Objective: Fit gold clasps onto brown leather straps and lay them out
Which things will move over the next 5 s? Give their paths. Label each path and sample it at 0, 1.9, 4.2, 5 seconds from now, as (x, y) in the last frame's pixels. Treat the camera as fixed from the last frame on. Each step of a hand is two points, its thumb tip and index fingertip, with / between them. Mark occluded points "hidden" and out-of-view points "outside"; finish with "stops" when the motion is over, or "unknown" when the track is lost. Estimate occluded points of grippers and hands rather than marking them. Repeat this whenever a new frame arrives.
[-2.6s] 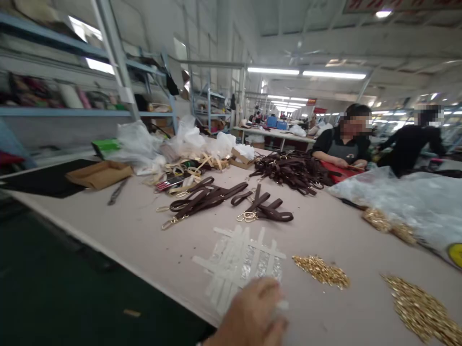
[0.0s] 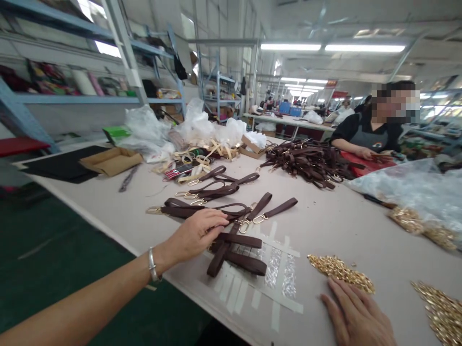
brown leather strap with gold clasp: (238, 239) (233, 217) hidden hidden
left hand: (224, 229)/(231, 225) (226, 229)/(232, 236) unknown
right hand: (326, 303)/(324, 284) (340, 302)/(326, 296) outside outside/(455, 339)

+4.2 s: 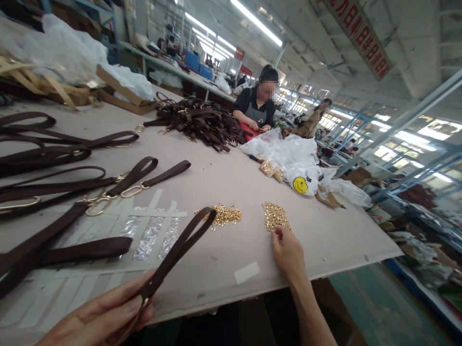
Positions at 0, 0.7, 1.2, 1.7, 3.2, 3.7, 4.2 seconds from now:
brown leather strap with gold clasp: (40, 240) (40, 240) (40, 240) (40, 240) (40, 240) (40, 240) (29, 253)
small gold rivet: hidden hidden (192, 294) (169, 299) hidden hidden hidden
right hand: (276, 233)/(274, 229) (272, 230)/(270, 228) (199, 293)/(201, 289) (185, 300)/(170, 310) unknown

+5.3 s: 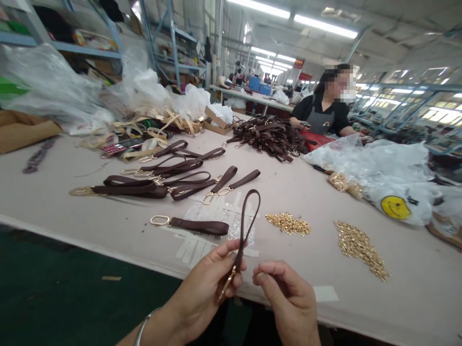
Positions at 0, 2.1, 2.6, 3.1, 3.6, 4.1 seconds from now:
brown leather strap with gold clasp: (242, 240) (276, 270) (262, 259) (250, 250) (256, 249) (266, 254)
small gold rivet: hidden hidden hidden hidden (332, 250) (246, 283)
left hand: (244, 252)/(246, 247) (260, 309)/(274, 290) unknown
right hand: (257, 275)/(256, 272) (265, 298)/(273, 303) (336, 260)/(332, 253) (348, 254)/(338, 249) (334, 250)/(333, 245) (257, 287)/(250, 287)

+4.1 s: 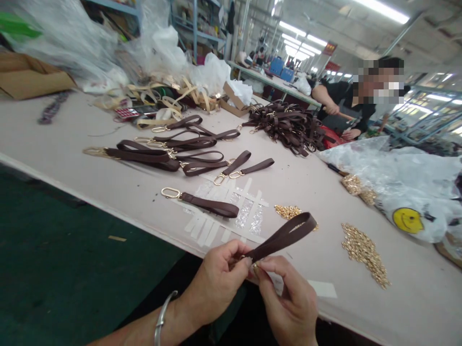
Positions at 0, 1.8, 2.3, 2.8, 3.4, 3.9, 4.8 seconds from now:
brown leather strap with gold clasp: (276, 242) (315, 309) hidden hidden hidden hidden hidden
brown leather strap with gold clasp: (204, 204) (204, 204) (204, 204) (206, 190) (224, 211) (259, 242) (266, 249)
left hand: (255, 258)/(259, 262) (270, 321)/(274, 315) unknown

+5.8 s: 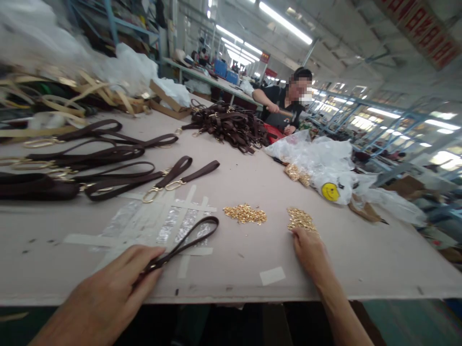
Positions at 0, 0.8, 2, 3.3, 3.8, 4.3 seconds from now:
brown leather strap with gold clasp: (177, 249) (191, 256) (214, 269) hidden hidden hidden
small gold rivet: hidden (215, 287) (193, 306) hidden hidden hidden
left hand: (160, 272)/(168, 260) (171, 283)/(186, 266) (191, 319)/(201, 306) unknown
right hand: (298, 238)/(291, 234) (218, 290)/(223, 285) (204, 311)/(194, 319) unknown

